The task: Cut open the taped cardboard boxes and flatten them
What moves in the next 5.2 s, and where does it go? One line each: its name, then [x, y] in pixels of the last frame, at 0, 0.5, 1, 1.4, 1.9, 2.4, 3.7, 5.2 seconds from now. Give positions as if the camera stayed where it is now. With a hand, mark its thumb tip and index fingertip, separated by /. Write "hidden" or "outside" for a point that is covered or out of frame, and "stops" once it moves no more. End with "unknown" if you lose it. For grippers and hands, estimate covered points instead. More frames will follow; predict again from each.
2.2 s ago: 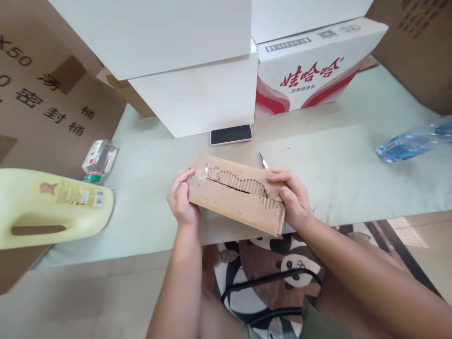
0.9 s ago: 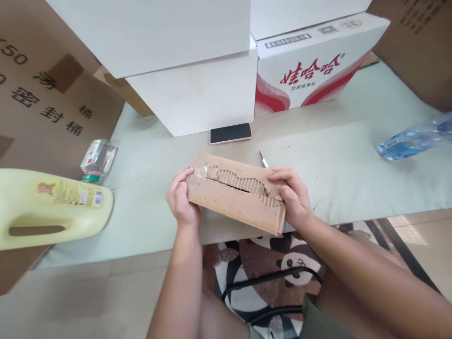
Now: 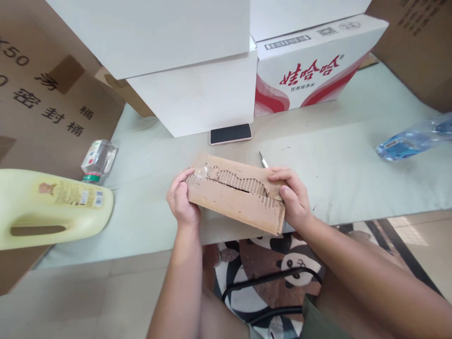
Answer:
small taped brown cardboard box: [237, 193] [224, 190] [205, 161] [228, 165] [245, 172] [230, 173] [223, 188] [223, 191]
white utility knife: [264, 162] [264, 162] [264, 162] [264, 162] [264, 162] [264, 162] [264, 162] [266, 174]
left hand: [182, 183]/[193, 172] [167, 181]/[175, 171] [185, 173]/[194, 173] [193, 178]/[213, 194] [221, 197]/[220, 208] [199, 177]/[211, 184] [189, 187]/[182, 160] [188, 183]/[189, 167]
right hand: [281, 185]/[269, 183] [279, 182]/[267, 162] [262, 201]/[250, 171] [265, 192]/[267, 159] [279, 183]/[270, 160] [260, 196]/[251, 172] [259, 213]/[247, 202] [273, 183]/[266, 169]

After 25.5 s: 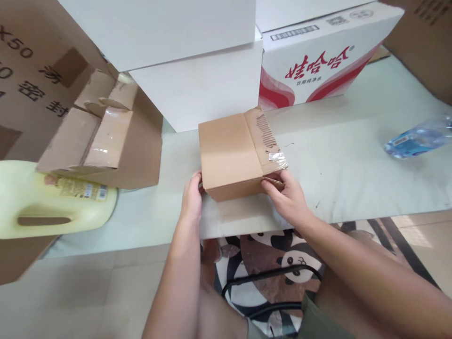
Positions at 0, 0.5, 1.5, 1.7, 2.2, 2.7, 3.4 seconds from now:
small taped brown cardboard box: [239, 154] [244, 153] [216, 139] [215, 159] [199, 190] [214, 199] [219, 195]
white utility knife: hidden hidden [272, 163] [276, 169] [334, 122] [358, 187] [351, 205]
left hand: [201, 173]/[209, 170] [216, 186]/[208, 163] [181, 171]/[171, 165] [167, 171]/[173, 169] [148, 191]/[125, 192] [167, 198]/[148, 195] [172, 196]/[151, 195]
right hand: [262, 181]/[263, 178] [269, 174]/[271, 167] [272, 177]/[270, 165] [278, 174]/[274, 162] [338, 138]/[327, 128] [370, 178]/[338, 197] [314, 198]/[309, 197]

